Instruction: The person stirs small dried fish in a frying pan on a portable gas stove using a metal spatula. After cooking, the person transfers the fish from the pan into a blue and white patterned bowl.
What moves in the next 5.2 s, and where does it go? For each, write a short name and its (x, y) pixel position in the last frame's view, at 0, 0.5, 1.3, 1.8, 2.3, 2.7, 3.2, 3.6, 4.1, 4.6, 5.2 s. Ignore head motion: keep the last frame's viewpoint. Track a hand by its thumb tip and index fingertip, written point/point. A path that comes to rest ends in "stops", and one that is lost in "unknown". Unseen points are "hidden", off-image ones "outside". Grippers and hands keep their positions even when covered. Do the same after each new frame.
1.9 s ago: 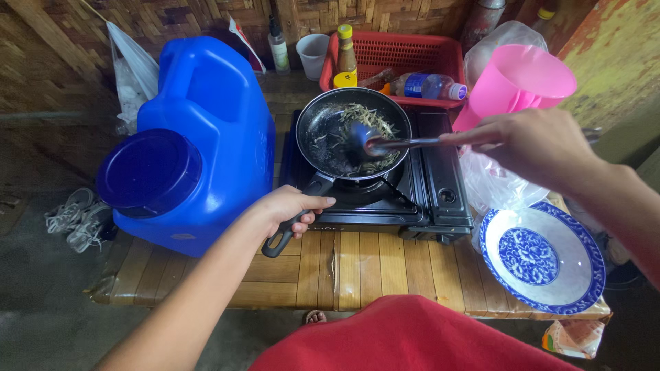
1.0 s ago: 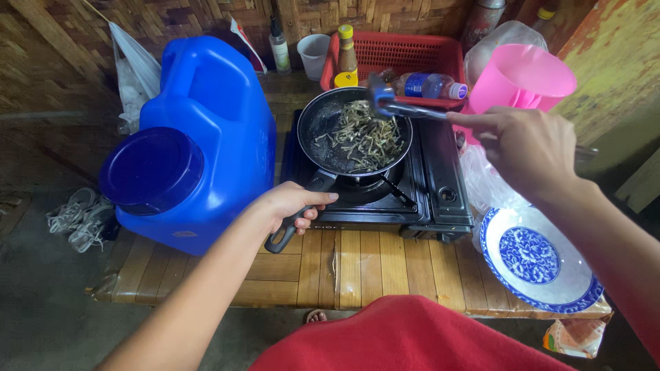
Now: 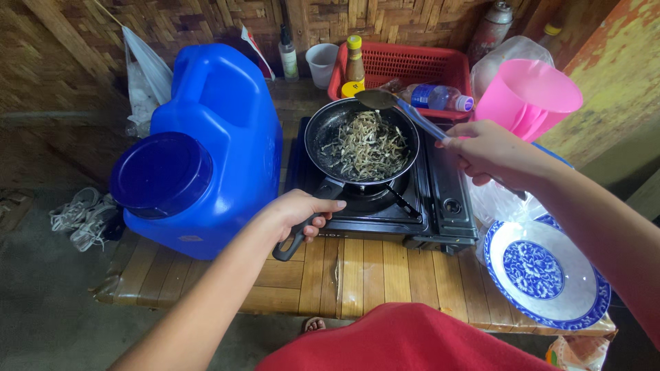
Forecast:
black frying pan: (361, 145) (359, 145) (363, 146) (362, 146) (363, 145) (366, 144) (364, 143) (365, 145) (364, 145) (360, 146) (357, 132)
metal spatula: (435, 132) (431, 141) (425, 172) (426, 166) (429, 181) (428, 189) (418, 193) (438, 197) (455, 170) (439, 159) (414, 155)
small dried fish: (368, 145) (368, 145) (362, 151) (361, 153) (359, 154) (364, 150) (375, 146) (365, 141) (362, 146) (359, 150) (352, 138)
left hand: (343, 205)/(327, 215) (342, 205)/(325, 215) (356, 206)/(339, 217) (354, 206)/(337, 217) (354, 205)/(338, 215) (355, 203)/(338, 214) (353, 204)/(337, 215) (352, 204)/(337, 215) (351, 206)/(334, 216) (345, 212)/(328, 220) (362, 193)/(346, 206)
right hand: (446, 142)/(440, 152) (442, 141)/(425, 159) (431, 171)/(438, 189) (430, 167)/(437, 184) (435, 182)/(444, 206) (435, 190)/(447, 221) (430, 190)/(443, 215) (452, 191)/(470, 222) (470, 169)/(484, 200) (447, 161)/(455, 189) (425, 153)/(434, 174)

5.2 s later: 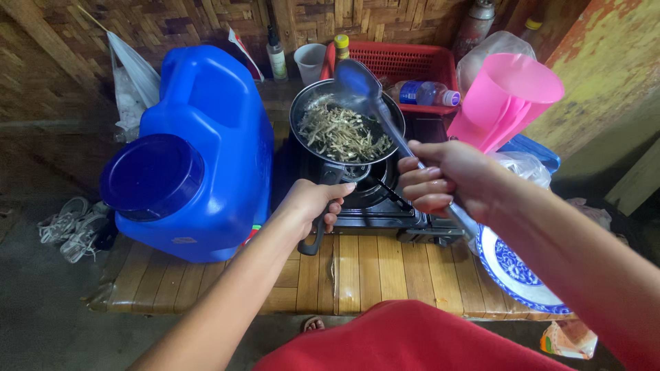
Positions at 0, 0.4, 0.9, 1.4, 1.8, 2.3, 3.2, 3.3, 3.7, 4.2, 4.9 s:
black frying pan: (345, 127) (349, 118) (348, 122) (337, 112) (341, 107) (341, 114) (358, 121) (360, 121) (359, 129) (340, 138) (334, 134)
metal spatula: (402, 146) (409, 174) (411, 162) (413, 145) (405, 155) (390, 156) (385, 163) (390, 168) (403, 164) (391, 146) (423, 145)
small dried fish: (341, 133) (338, 121) (338, 127) (330, 117) (332, 111) (327, 119) (341, 130) (349, 130) (346, 136) (337, 146) (337, 139)
left hand: (354, 187)/(338, 200) (357, 180)/(343, 194) (344, 177)/(329, 187) (362, 173)/(352, 191) (373, 170)/(365, 193) (374, 172)/(370, 192) (373, 173)/(364, 188) (372, 173)/(363, 189) (362, 184)/(351, 198) (325, 201)/(309, 213) (321, 192)/(305, 205)
right hand: (412, 145)/(422, 163) (416, 176)/(427, 189) (418, 168)/(414, 198) (417, 152)/(406, 160) (408, 154)/(391, 163) (397, 154)/(384, 154) (398, 165)/(385, 189) (396, 167)/(385, 191) (406, 164)/(396, 187) (402, 161)/(403, 149) (433, 151)/(420, 170)

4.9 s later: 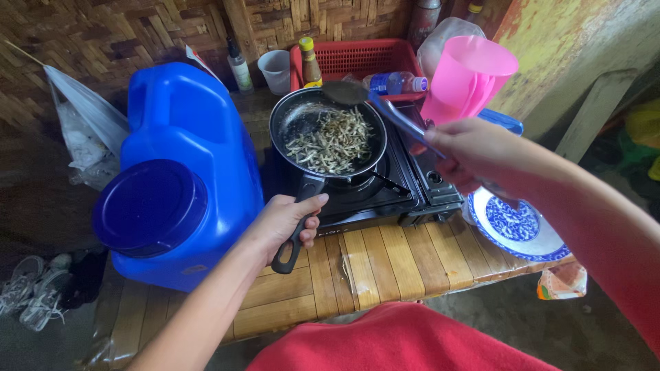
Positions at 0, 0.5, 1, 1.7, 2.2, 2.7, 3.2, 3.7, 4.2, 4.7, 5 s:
black frying pan: (327, 137) (327, 140) (328, 135) (327, 137) (329, 136) (338, 136) (325, 132) (325, 129) (329, 129) (334, 131) (341, 132)
metal spatula: (416, 133) (409, 156) (402, 169) (399, 177) (412, 155) (399, 149) (408, 180) (405, 144) (396, 161) (411, 158) (407, 162)
left hand: (325, 196)/(311, 213) (325, 199)/(312, 214) (333, 191)/(319, 209) (330, 191)/(317, 208) (343, 202)/(321, 214) (345, 211)/(324, 219) (338, 202)/(315, 211) (344, 204)/(328, 213) (354, 198)/(339, 208) (355, 200)/(339, 210) (360, 202)/(343, 211)
right hand: (427, 137)/(416, 157) (415, 152)/(401, 175) (412, 166)/(393, 181) (401, 174)/(396, 202) (413, 149)/(400, 171) (402, 150)/(392, 170) (416, 179)/(408, 207) (403, 158)/(411, 172) (394, 157)/(408, 172) (411, 160)/(427, 181) (416, 166)/(440, 189)

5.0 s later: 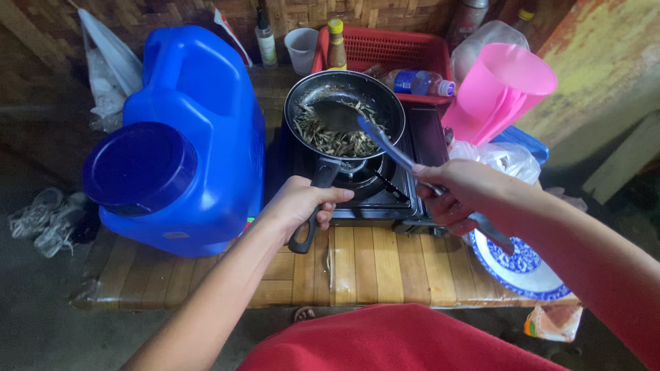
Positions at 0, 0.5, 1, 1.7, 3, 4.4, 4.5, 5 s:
black frying pan: (343, 120) (357, 127) (357, 127) (355, 128) (343, 135) (343, 147) stops
metal spatula: (405, 163) (434, 154) (437, 114) (416, 109) (423, 115) (419, 117) (423, 119) (415, 151)
small dried fish: (336, 133) (357, 140) (352, 134) (348, 133) (360, 151) (351, 141) (350, 134) (343, 136)
left hand: (350, 195)/(331, 201) (361, 206)/(346, 211) (359, 211)/(342, 216) (347, 216)/(328, 218) (334, 220)/(314, 222) (344, 225)/(327, 230) (346, 213)/(331, 220) (317, 207)/(329, 236)
right hand: (414, 168)/(433, 197) (443, 161)/(468, 184) (443, 117)/(459, 146) (432, 113)/(421, 111) (451, 123)/(439, 108) (453, 123)/(442, 113) (454, 123)/(440, 122) (424, 152)/(437, 177)

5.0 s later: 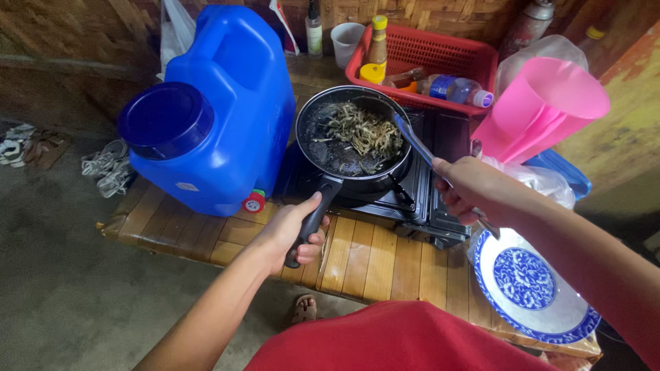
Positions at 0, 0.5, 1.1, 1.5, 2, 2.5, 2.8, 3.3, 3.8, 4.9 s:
black frying pan: (353, 137) (352, 135) (361, 128) (359, 127) (352, 123) (352, 115) (355, 111) (363, 124) (357, 126) (353, 118)
metal spatula: (428, 158) (408, 164) (419, 173) (443, 156) (439, 149) (405, 167) (430, 152) (430, 134) (432, 164) (437, 157)
small dried fish: (358, 130) (351, 143) (367, 136) (357, 132) (353, 129) (348, 125) (351, 118) (361, 131) (353, 139) (345, 124)
left hand: (317, 192)/(323, 223) (319, 189)/(316, 223) (323, 179)/(319, 212) (321, 178)/(317, 212) (324, 171)/(323, 206) (335, 163)/(334, 197) (326, 155)/(324, 190) (317, 171)/(310, 205) (314, 170)/(309, 204) (315, 164)/(311, 199)
right hand: (437, 160)/(445, 188) (417, 164)/(429, 186) (441, 174)/(460, 206) (449, 158)/(456, 186) (448, 154)/(458, 187) (417, 167)/(430, 194) (439, 152)/(446, 183) (435, 138)/(442, 167) (438, 160)/(452, 193) (454, 162)/(472, 196)

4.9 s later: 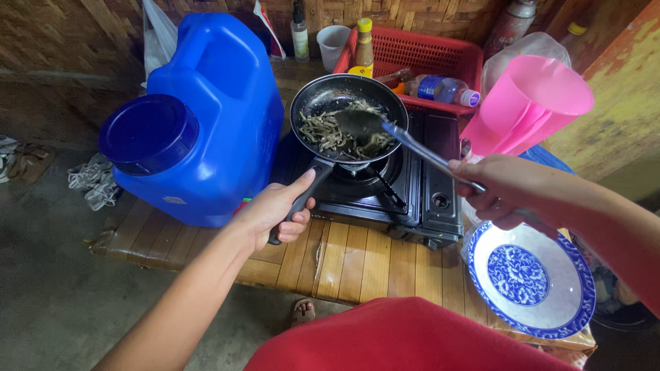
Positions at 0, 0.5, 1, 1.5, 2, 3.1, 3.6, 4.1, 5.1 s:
black frying pan: (348, 123) (351, 127) (356, 140) (357, 156) (349, 167) (491, 246) (593, 291) (582, 299) (596, 274)
metal spatula: (433, 159) (436, 154) (412, 168) (410, 194) (410, 194) (545, 278) (606, 337) (598, 325) (610, 333)
small dried fish: (339, 130) (351, 134) (353, 158) (353, 158) (353, 158) (470, 239) (556, 270) (539, 276) (528, 270)
left hand: (311, 171)/(308, 206) (312, 170)/(310, 206) (307, 185)/(305, 221) (299, 198)/(293, 235) (290, 206)/(281, 241) (417, 258)/(391, 283) (515, 301)/(487, 323) (510, 305)/(484, 325) (507, 273)/(471, 269)
right hand: (451, 163)/(470, 196) (443, 155)/(453, 188) (457, 161)/(445, 181) (440, 251)/(452, 255) (426, 253)/(436, 250) (592, 355)/(581, 330) outside outside/(642, 354) outside

